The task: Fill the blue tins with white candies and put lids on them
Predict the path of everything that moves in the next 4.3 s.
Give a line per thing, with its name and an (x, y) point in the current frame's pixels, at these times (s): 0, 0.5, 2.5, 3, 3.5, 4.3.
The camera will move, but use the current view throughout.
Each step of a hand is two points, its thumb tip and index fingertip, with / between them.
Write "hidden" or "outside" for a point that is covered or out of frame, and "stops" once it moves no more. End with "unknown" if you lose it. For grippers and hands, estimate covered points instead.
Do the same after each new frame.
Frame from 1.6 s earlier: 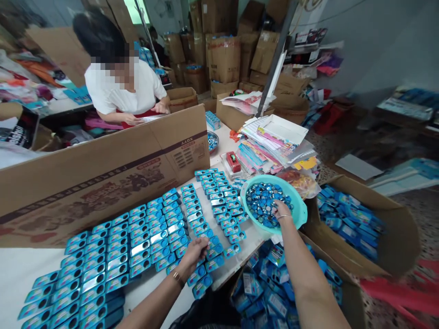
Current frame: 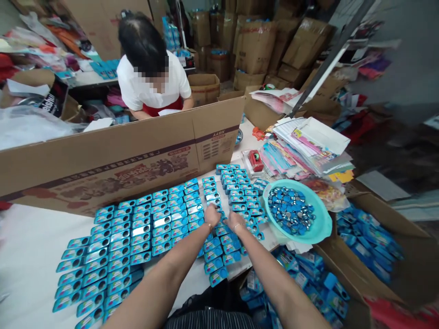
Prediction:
handful of small round blue lids: hidden hidden hidden (291, 207) (304, 211) (221, 205)
left hand: (218, 215)/(217, 208) (221, 214)/(216, 211) (213, 218)/(214, 206) (213, 218)/(212, 207) (214, 218)/(212, 206) (207, 212)/(208, 211)
right hand: (224, 220)/(227, 218) (233, 210)/(234, 210) (262, 193)/(262, 190) (287, 202)/(286, 200) (305, 201)/(306, 202) (216, 207)/(216, 208)

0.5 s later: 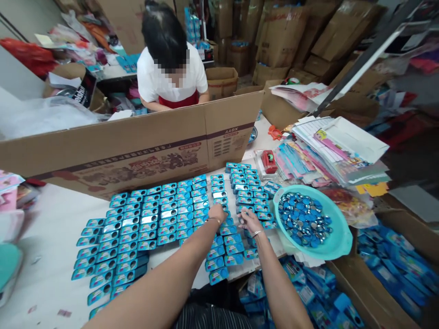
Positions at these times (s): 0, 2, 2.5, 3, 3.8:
handful of small round blue lids: hidden hidden (303, 215) (318, 222) (226, 205)
left hand: (226, 214)/(221, 209) (218, 217)/(219, 204) (217, 217)/(218, 205) (218, 217)/(217, 205) (211, 210)/(213, 209)
right hand: (239, 211)/(240, 211) (271, 197)/(272, 194) (298, 209)/(297, 207) (321, 211)/(321, 212) (222, 206)/(222, 207)

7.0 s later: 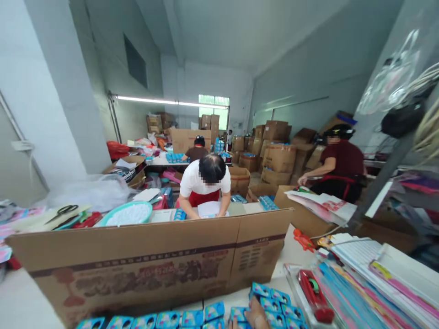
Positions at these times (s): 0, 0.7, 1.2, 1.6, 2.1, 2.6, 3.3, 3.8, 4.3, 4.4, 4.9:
right hand: (242, 312)/(244, 302) outside unknown

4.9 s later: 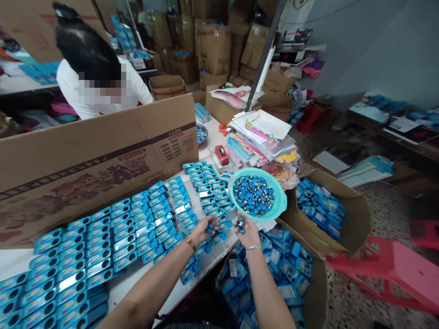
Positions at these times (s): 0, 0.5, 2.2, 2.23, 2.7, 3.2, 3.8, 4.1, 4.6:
handful of small round blue lids: (241, 224) (231, 217) hidden hidden hidden (229, 219) (220, 205) hidden hidden
few small round blue lids: (211, 227) (212, 213) hidden hidden hidden hidden hidden hidden hidden
right hand: (242, 215)/(239, 213) (227, 214)/(227, 217) (221, 219)/(227, 217) (221, 219)/(227, 217) unknown

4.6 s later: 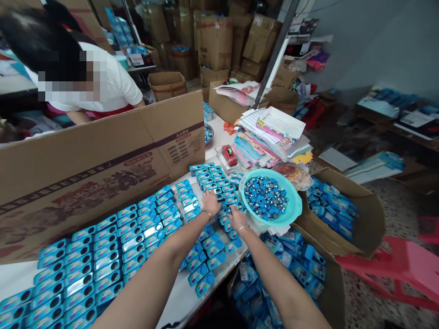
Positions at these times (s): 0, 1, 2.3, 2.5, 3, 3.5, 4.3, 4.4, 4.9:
left hand: (220, 203)/(214, 193) (222, 206)/(204, 187) (222, 206)/(206, 188) (221, 203)/(207, 189) (213, 195)/(203, 187) (219, 197)/(203, 185) (218, 196)/(204, 191) (219, 197)/(205, 193) (219, 197)/(208, 193)
right hand: (229, 215)/(228, 207) (225, 210)/(231, 207) (225, 210)/(229, 208) (225, 202)/(228, 203) (227, 194)/(227, 190) (225, 187)/(223, 188) (220, 194)/(217, 193) (218, 190)/(218, 190) (218, 191)/(220, 188)

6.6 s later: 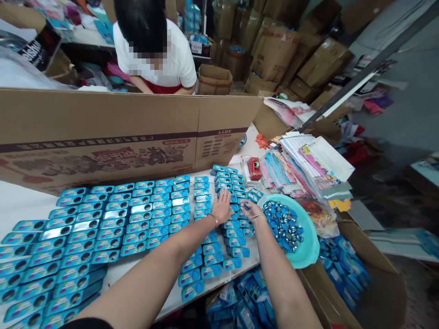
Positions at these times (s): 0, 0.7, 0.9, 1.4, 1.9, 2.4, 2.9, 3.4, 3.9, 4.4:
handful of small round blue lids: hidden hidden hidden hidden hidden hidden hidden hidden (279, 229) (288, 235)
left hand: (232, 211)/(229, 193) (233, 211)/(227, 193) (233, 211)/(228, 192) (233, 211)/(228, 193) (234, 210)/(228, 193) (234, 210)/(228, 193) (234, 211)/(229, 193) (234, 210)/(228, 193) (264, 225)/(267, 218) (271, 226)/(273, 225)

